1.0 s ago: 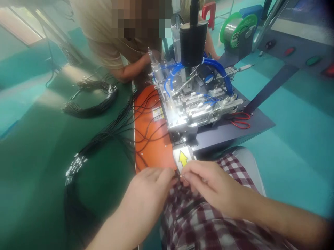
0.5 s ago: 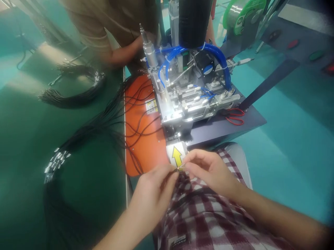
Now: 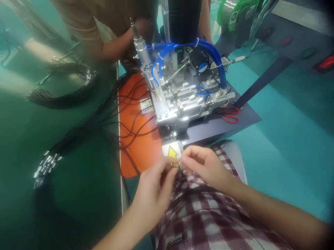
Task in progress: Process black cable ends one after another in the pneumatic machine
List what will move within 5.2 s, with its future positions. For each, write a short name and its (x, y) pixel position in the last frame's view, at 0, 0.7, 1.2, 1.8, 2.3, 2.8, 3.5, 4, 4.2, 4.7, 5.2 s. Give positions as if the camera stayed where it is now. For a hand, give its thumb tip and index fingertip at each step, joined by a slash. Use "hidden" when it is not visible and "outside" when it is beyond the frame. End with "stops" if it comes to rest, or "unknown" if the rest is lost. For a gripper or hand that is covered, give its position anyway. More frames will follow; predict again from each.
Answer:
thin black cable with stripped end: (177, 163) (172, 154) (171, 157) (173, 160) (171, 158) (174, 156) (172, 139) (175, 143) (175, 145) (170, 146) (169, 143)
left hand: (176, 172)/(179, 168) (168, 152)/(168, 161) (168, 156)/(168, 163) (172, 158)/(170, 164) (172, 158)/(170, 163) (172, 158)/(172, 162) (173, 141)/(172, 144) (171, 147)/(174, 150) (172, 148)/(175, 150) (167, 145)/(170, 144) (166, 144)/(168, 142)
right hand: (181, 159)/(185, 166) (182, 155)/(174, 149) (188, 167)/(176, 159) (187, 168)/(177, 165) (185, 173)/(174, 164) (176, 158)/(180, 167) (175, 139)/(176, 143) (180, 143)/(180, 148) (179, 144)/(180, 148) (171, 148)/(174, 150) (172, 143)/(174, 149)

